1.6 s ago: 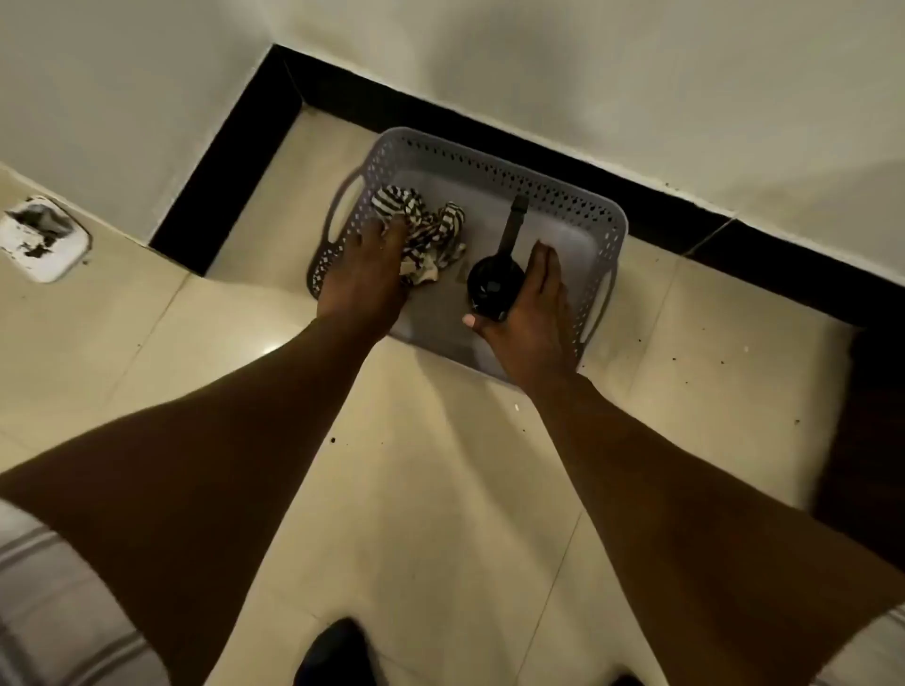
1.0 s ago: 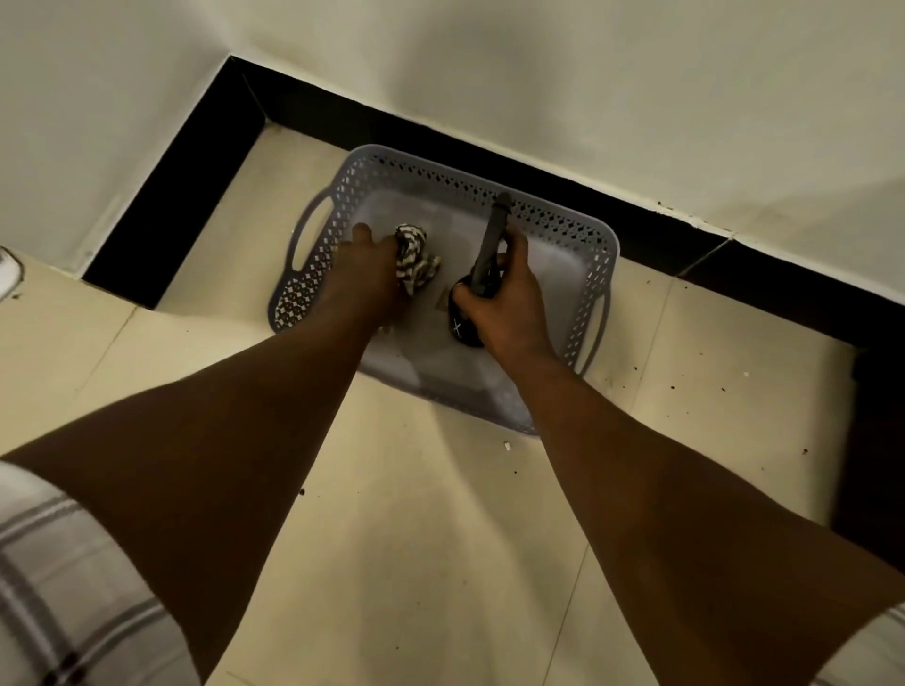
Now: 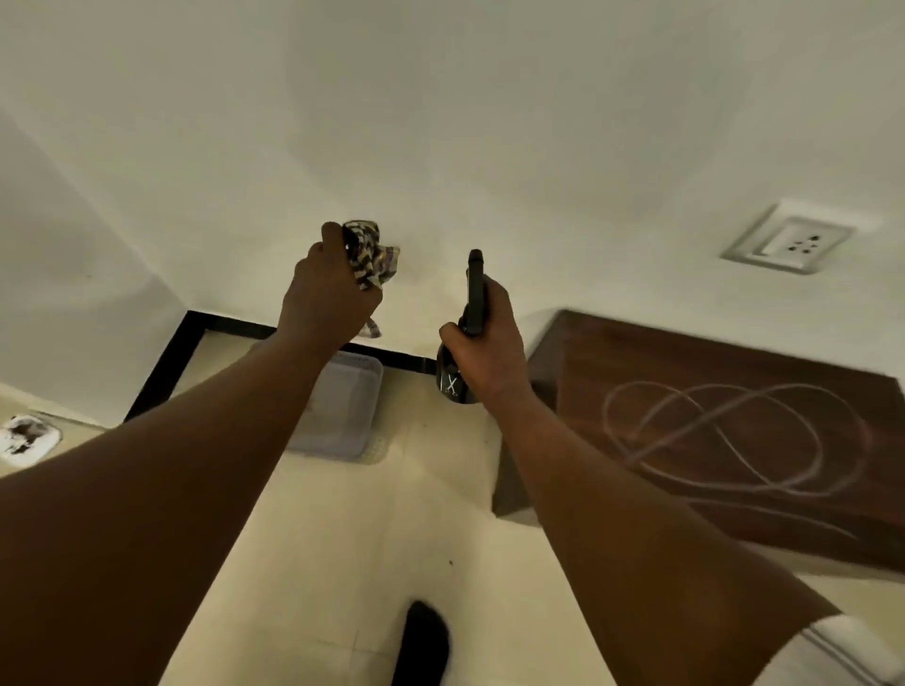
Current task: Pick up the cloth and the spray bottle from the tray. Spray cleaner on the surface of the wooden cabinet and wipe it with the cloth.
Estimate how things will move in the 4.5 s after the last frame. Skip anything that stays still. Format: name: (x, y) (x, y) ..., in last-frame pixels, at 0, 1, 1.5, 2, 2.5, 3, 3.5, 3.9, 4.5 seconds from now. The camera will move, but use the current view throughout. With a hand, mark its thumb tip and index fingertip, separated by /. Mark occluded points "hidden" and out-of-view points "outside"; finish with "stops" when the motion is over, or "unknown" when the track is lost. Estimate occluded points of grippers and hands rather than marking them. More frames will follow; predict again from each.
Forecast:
striped cloth: (368, 255) (662, 448) (666, 455) (728, 469) (704, 463) (627, 463) (849, 525) outside (881, 389)
black spray bottle: (462, 347) (772, 574) (774, 613) (865, 633) outside (820, 550) outside outside outside
left hand: (373, 283)/(344, 241) (680, 464)/(638, 437) (681, 472)/(642, 443) (741, 492)/(704, 448) (704, 491)/(683, 449) (631, 489)/(612, 468) (835, 558)/(851, 536) (893, 507)/outside (868, 392)/(879, 379)
right hand: (444, 329)/(465, 281) (748, 523)/(754, 519) (741, 570)/(756, 564) (836, 578)/(855, 584) (878, 582)/(893, 575) (809, 509)/(812, 505) outside outside outside

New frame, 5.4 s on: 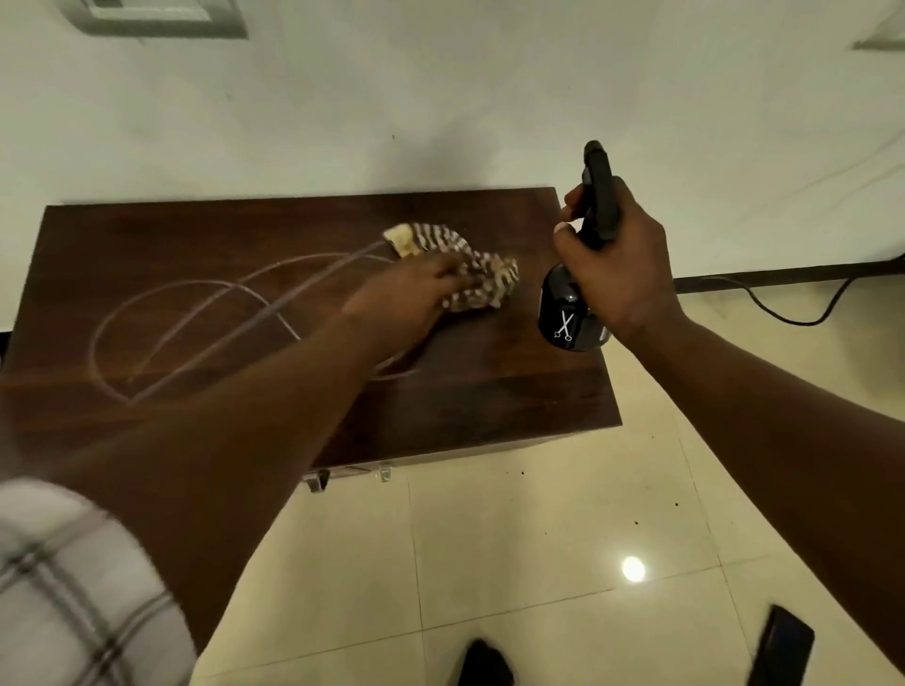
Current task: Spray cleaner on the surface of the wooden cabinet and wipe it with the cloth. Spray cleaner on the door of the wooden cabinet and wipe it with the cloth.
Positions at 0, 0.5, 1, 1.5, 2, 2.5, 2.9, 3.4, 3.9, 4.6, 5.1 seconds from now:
striped cloth: (464, 266) (236, 217) (40, 352) (469, 363) (90, 303) (457, 286) (37, 317) (415, 396) (530, 441) (194, 560) (198, 527)
black spray bottle: (578, 279) (579, 319) (460, 326) (561, 332) (504, 316) (531, 317) (467, 333) (510, 353) (668, 437) (347, 631) (325, 649)
left hand: (450, 295)/(480, 269) (252, 253)/(248, 227) (77, 407)/(60, 368) (455, 415)/(488, 377) (129, 346)/(113, 308) (442, 326)/(470, 294) (61, 372)/(59, 325) (429, 456)/(446, 413) (510, 503)/(544, 472) (204, 594)/(176, 562) (195, 546)/(156, 538)
right hand: (566, 228)/(571, 213) (559, 266)/(563, 249) (436, 276)/(441, 248) (541, 280)/(547, 253) (482, 265)/(484, 241) (510, 269)/(515, 245) (443, 284)/(446, 258) (490, 299)/(493, 266) (643, 387)/(652, 360) (317, 602)/(322, 585) (299, 631)/(301, 614)

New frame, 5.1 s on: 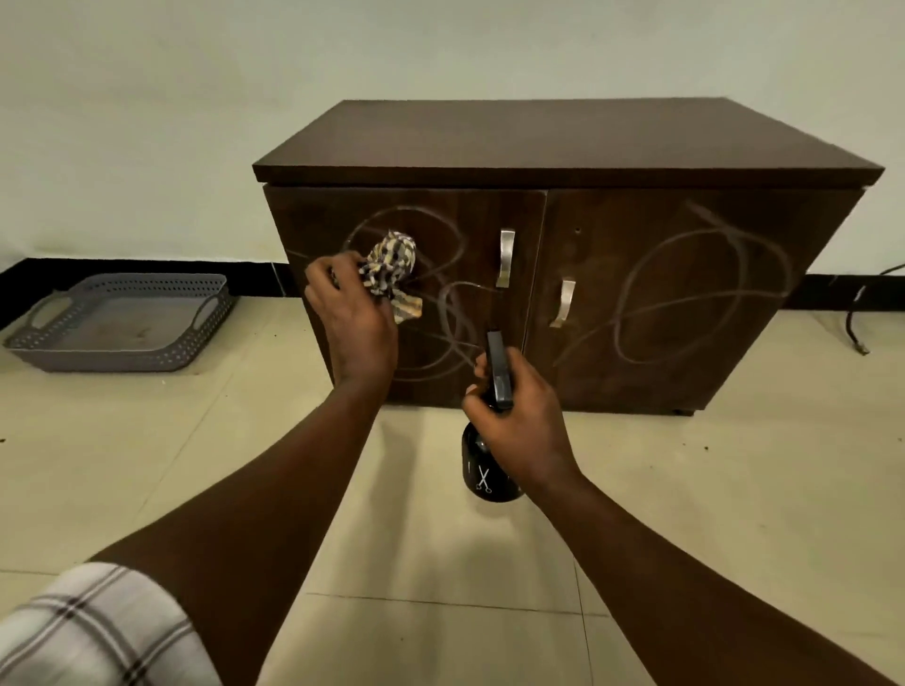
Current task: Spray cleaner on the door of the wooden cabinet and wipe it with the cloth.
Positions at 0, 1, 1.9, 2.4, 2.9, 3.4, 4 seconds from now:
striped cloth: (389, 269) (336, 212) (317, 290) (400, 261) (365, 256) (407, 381) (476, 256)
black spray bottle: (492, 438) (444, 447) (511, 445) (478, 370) (463, 373) (477, 398) (537, 313)
left hand: (375, 301)/(356, 258) (324, 252)/(301, 193) (312, 325)/(286, 281) (387, 287)/(376, 238) (386, 267)/(362, 238) (415, 377)/(395, 394) (453, 251)/(488, 247)
right hand: (469, 393)/(473, 374) (418, 406)/(430, 389) (484, 407)/(499, 390) (453, 333)/(464, 309) (447, 338)/(452, 319) (465, 360)/(471, 339) (523, 269)/(530, 244)

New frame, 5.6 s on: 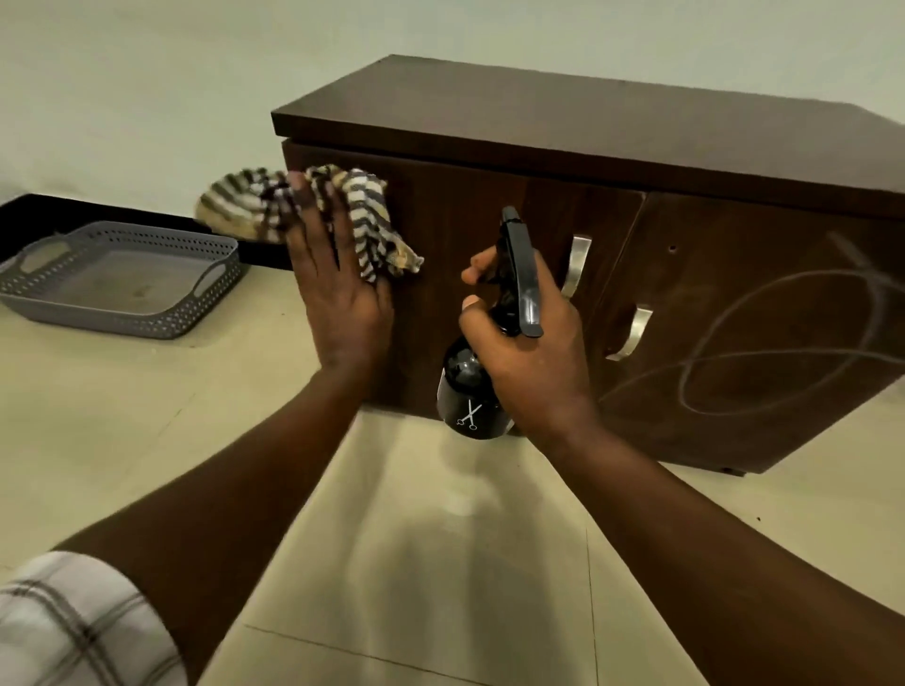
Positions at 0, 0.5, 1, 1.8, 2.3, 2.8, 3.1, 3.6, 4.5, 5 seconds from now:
striped cloth: (332, 215) (407, 253) (477, 288) (439, 178) (602, 317) (577, 451) (683, 357) (757, 307) (853, 366) outside
black spray bottle: (484, 351) (593, 389) (679, 371) (594, 507) (725, 530) (784, 514) (781, 490) (887, 553) (887, 540) outside
right hand: (468, 300)/(476, 265) (582, 335)/(585, 302) (677, 309)/(682, 272) (564, 439)/(575, 426) (704, 458)/(717, 433) (750, 445)/(760, 415) (763, 420)/(766, 389) (860, 476)/(875, 443) (859, 474)/(883, 438) outside

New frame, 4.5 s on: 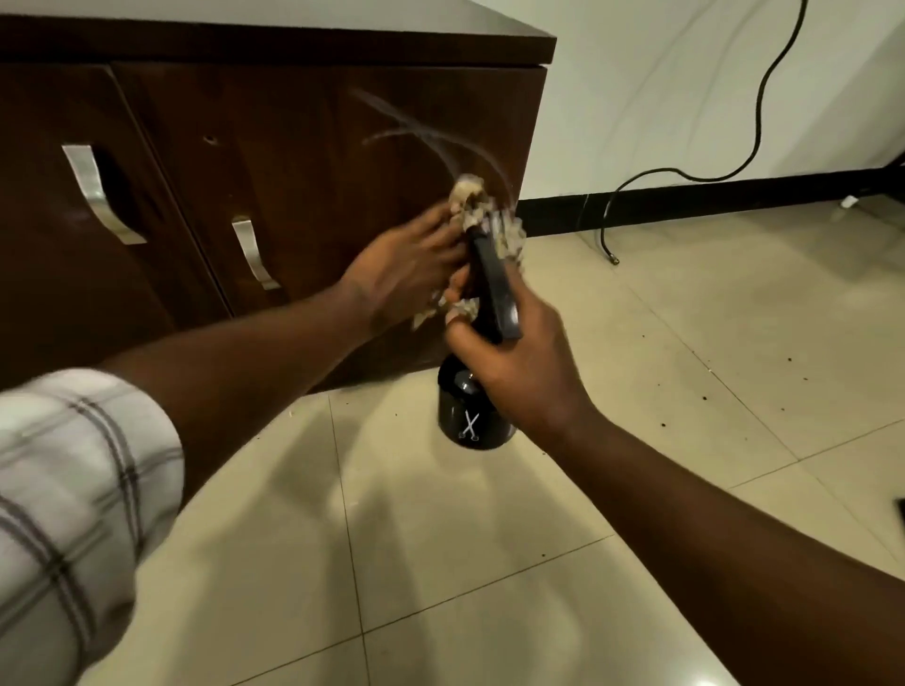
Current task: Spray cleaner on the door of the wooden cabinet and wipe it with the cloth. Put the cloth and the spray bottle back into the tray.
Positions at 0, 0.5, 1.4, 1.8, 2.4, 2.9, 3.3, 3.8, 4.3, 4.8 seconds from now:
striped cloth: (478, 226) (511, 221) (327, 254) (453, 340) outside hidden hidden hidden hidden hidden
black spray bottle: (478, 365) (514, 347) (470, 356) (527, 392) (410, 175) hidden hidden hidden hidden hidden
left hand: (440, 291)/(476, 249) (466, 260)/(503, 241) (345, 308)/(347, 241) (407, 353)/(457, 330) outside unknown
right hand: (443, 317)/(454, 277) (497, 297)/(507, 268) (446, 307)/(453, 274) (505, 348)/(509, 315) (377, 95)/(384, 36) unknown

